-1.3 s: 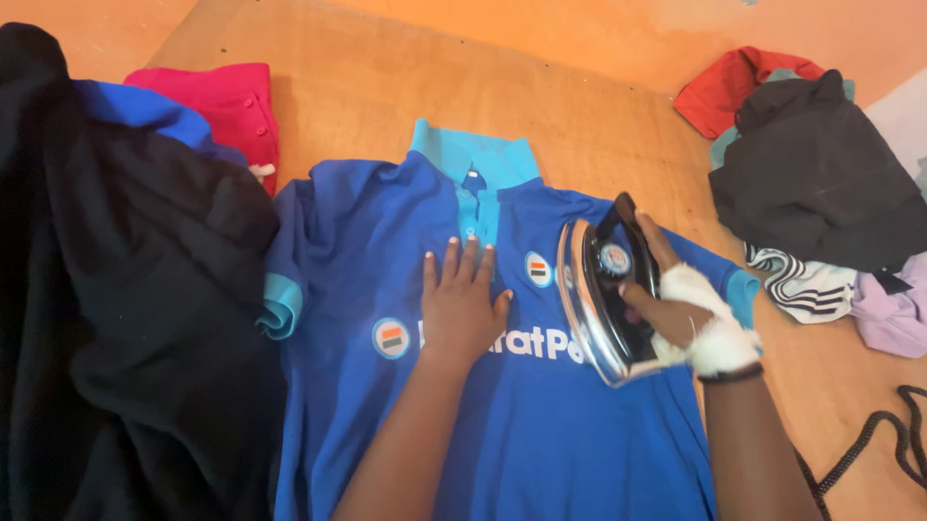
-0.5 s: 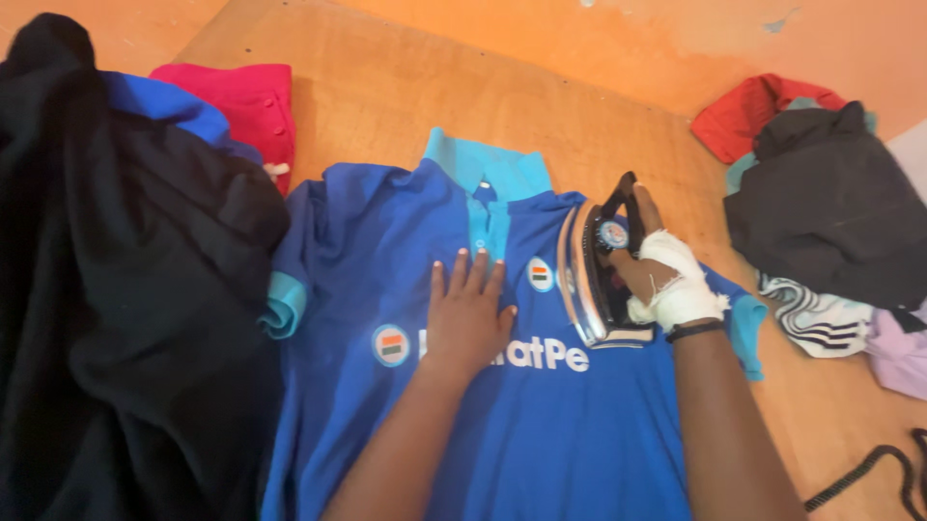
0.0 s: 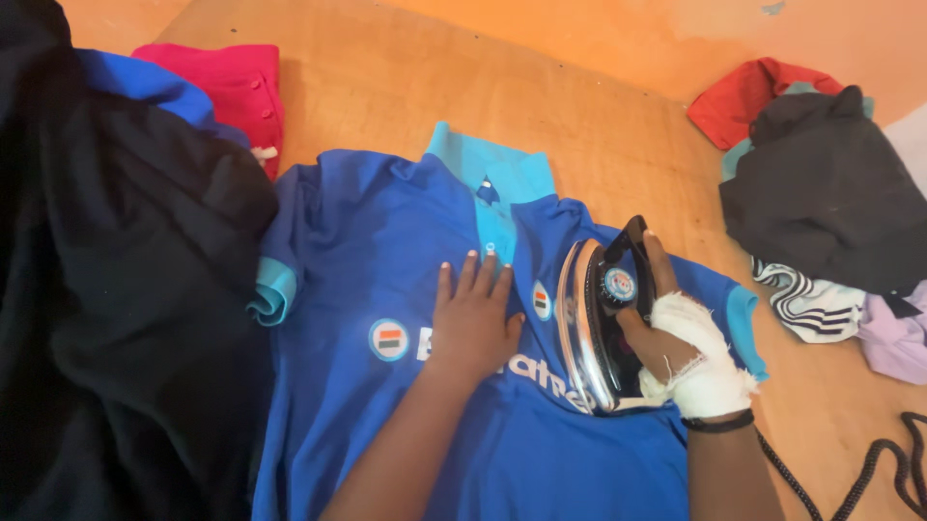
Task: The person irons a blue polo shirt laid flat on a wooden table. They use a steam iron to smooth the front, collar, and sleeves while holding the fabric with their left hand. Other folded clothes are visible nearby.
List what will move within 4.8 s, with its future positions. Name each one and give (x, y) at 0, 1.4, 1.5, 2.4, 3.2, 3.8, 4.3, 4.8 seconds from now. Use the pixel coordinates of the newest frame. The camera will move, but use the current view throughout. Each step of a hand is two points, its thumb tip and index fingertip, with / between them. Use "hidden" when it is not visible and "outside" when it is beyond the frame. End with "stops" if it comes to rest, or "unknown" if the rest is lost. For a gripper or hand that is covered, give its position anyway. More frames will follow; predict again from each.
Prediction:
black and chrome iron: (614, 321) (694, 301) (697, 308) (571, 355) (494, 304) (490, 256) (489, 280) (502, 386)
blue polo shirt with turquoise collar: (485, 362) (566, 383) (550, 384) stops
left hand: (519, 317)/(504, 265) (527, 460)/(515, 376) (474, 444)/(455, 362) (481, 263)/(464, 231) (435, 227)/(428, 205) (458, 227)/(445, 193) (419, 215)/(444, 219) (407, 209)/(431, 199)
right hand: (621, 313)/(655, 232) (715, 301)/(753, 238) (709, 302)/(747, 228) (588, 348)/(586, 257) (523, 310)/(500, 212) (489, 242)/(505, 170) (492, 264)/(481, 194) (521, 377)/(516, 304)

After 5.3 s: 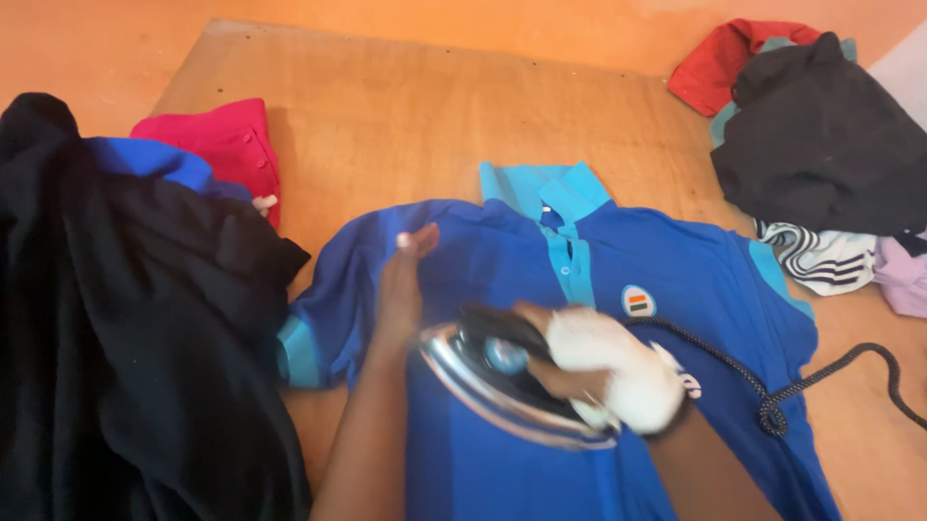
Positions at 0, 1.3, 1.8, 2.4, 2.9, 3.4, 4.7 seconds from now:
black and chrome iron: (519, 379) (564, 490) (527, 447) (627, 505) (601, 415) (569, 399) (532, 431)
left hand: (402, 239)/(428, 229) (397, 236)/(417, 230) (392, 237)/(418, 232) (483, 294)/(461, 263) (461, 267)/(457, 254) (462, 275)/(458, 264) (407, 245)/(431, 250)
right hand: (535, 373)/(522, 334) (596, 506)/(589, 498) (573, 459)/(553, 403) (634, 501)/(610, 441) (662, 431)/(634, 370) (598, 389)/(583, 365) (555, 408)/(546, 379)

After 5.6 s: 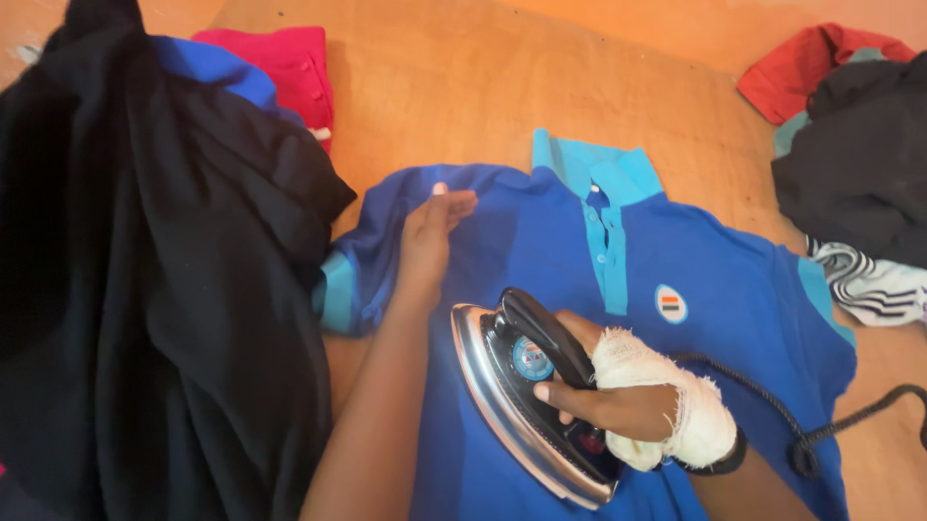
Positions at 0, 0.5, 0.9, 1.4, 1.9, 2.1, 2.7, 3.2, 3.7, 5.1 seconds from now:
black and chrome iron: (536, 398) (502, 278) (511, 344) (529, 333) (497, 289) (489, 355) (494, 286) (479, 421) (489, 302) (469, 410)
left hand: (436, 189)/(469, 198) (404, 186)/(438, 189) (411, 187)/(443, 188) (565, 298)/(496, 224) (528, 233)/(483, 153) (517, 298)/(472, 214) (522, 234)/(487, 155) (497, 375)/(442, 269) (523, 251)/(491, 169) (487, 369)/(450, 259)
right hand: (537, 395)/(518, 346) (487, 244)/(488, 211) (541, 280)/(529, 277) (536, 263)/(530, 222) (530, 260)/(528, 219) stops

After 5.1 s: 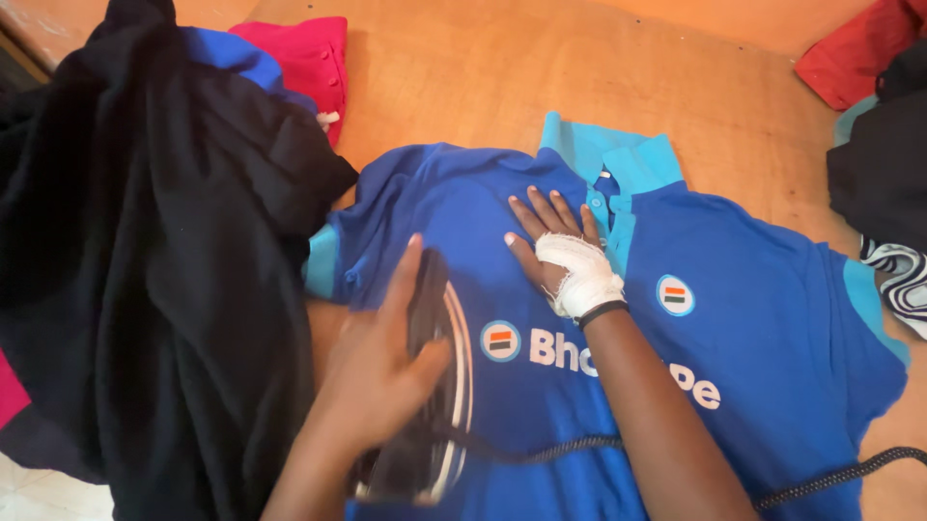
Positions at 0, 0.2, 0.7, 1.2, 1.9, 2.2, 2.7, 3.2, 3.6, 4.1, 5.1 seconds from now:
black and chrome iron: (417, 384) (420, 399) (451, 276) (441, 410) (455, 286) (458, 388) (480, 338) (465, 389) (475, 414) (480, 339) (486, 388)
left hand: (437, 345)/(409, 233) (432, 362)/(412, 242) (478, 227)/(459, 143) (445, 403)/(434, 274) (485, 237)/(462, 151) (479, 358)/(468, 248) (512, 300)/(518, 202) (486, 362)/(472, 248) (484, 400)/(461, 292) (507, 284)/(482, 192) (418, 402)/(387, 349)
right hand: (512, 242)/(515, 199) (512, 241)/(517, 198) (515, 240)/(519, 199) (513, 242)/(517, 198) (511, 238)/(515, 195) (511, 239)/(516, 196) (526, 253)/(517, 197) (521, 232)/(517, 196) (519, 233)/(518, 197) (519, 230)/(518, 193) (516, 400)/(538, 360)

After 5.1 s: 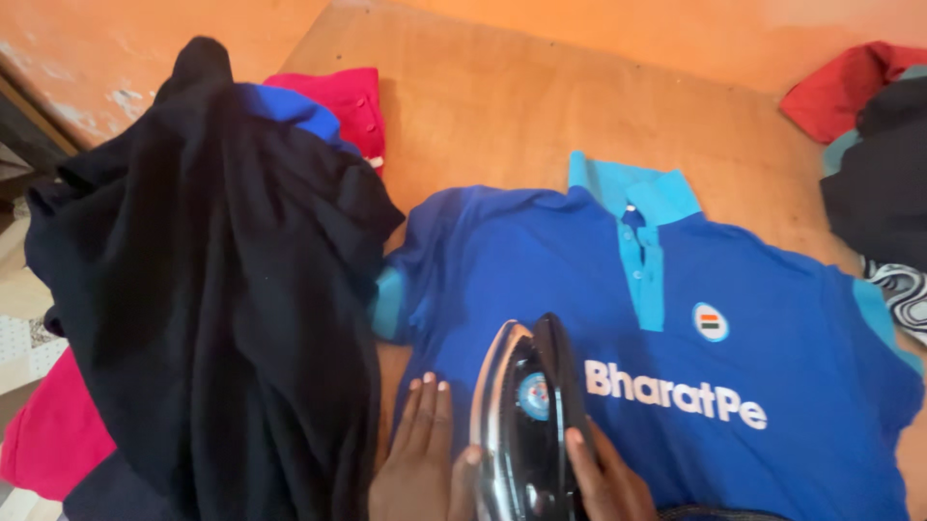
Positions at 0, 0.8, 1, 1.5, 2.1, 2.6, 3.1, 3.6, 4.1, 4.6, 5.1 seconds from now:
black and chrome iron: (529, 427) (546, 450) (578, 476) (557, 348) (640, 471) (585, 386) (679, 482) (654, 448) (708, 520) (728, 502) (757, 472)
left hand: (471, 444)/(435, 390) (460, 443)/(433, 391) (461, 465)/(426, 401) (456, 466)/(425, 403) (466, 462)/(417, 401) (513, 429)/(489, 360) (480, 436)/(450, 370) (479, 414)/(450, 353) (552, 457)/(542, 381) (629, 516)/(599, 425) outside/(593, 433)
right hand: (561, 439)/(578, 397) (559, 514)/(589, 415) outside/(624, 438) (568, 406)/(598, 310) outside/(684, 430) (599, 457)/(626, 349) outside/(713, 434) outside/(707, 414) outside/(778, 514) outside/(798, 480) outside/(841, 465)

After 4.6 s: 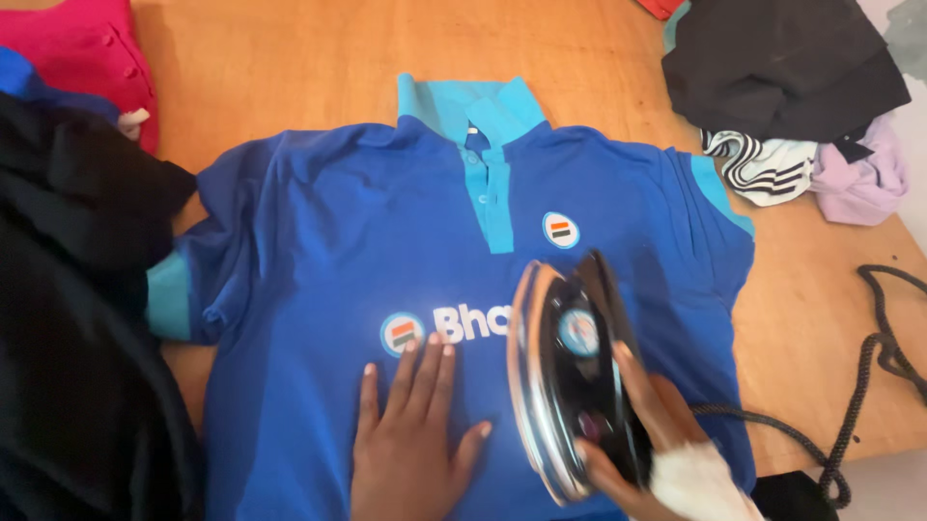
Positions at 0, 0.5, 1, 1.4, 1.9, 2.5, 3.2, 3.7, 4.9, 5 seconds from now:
black and chrome iron: (574, 379) (594, 345) (607, 328) (652, 406) (652, 248) (656, 387) (609, 292) (571, 231) (632, 308) (632, 302)
left hand: (484, 423)/(442, 346) (494, 450)/(438, 356) (501, 485)/(427, 365) (439, 450)/(429, 400) (513, 464)/(437, 375) (563, 442)/(563, 422) (562, 429)/(562, 409) (514, 401)/(502, 338) (487, 212)/(452, 158) (478, 208)/(447, 155)
right hand: (583, 447)/(627, 343) (610, 415)/(657, 321) (619, 393)/(670, 295) (660, 452)/(716, 365) (649, 289)/(704, 196) (676, 452)/(721, 370) (629, 343)/(662, 250) (582, 270)/(623, 182) (640, 353)/(697, 272) (636, 349)/(694, 267)

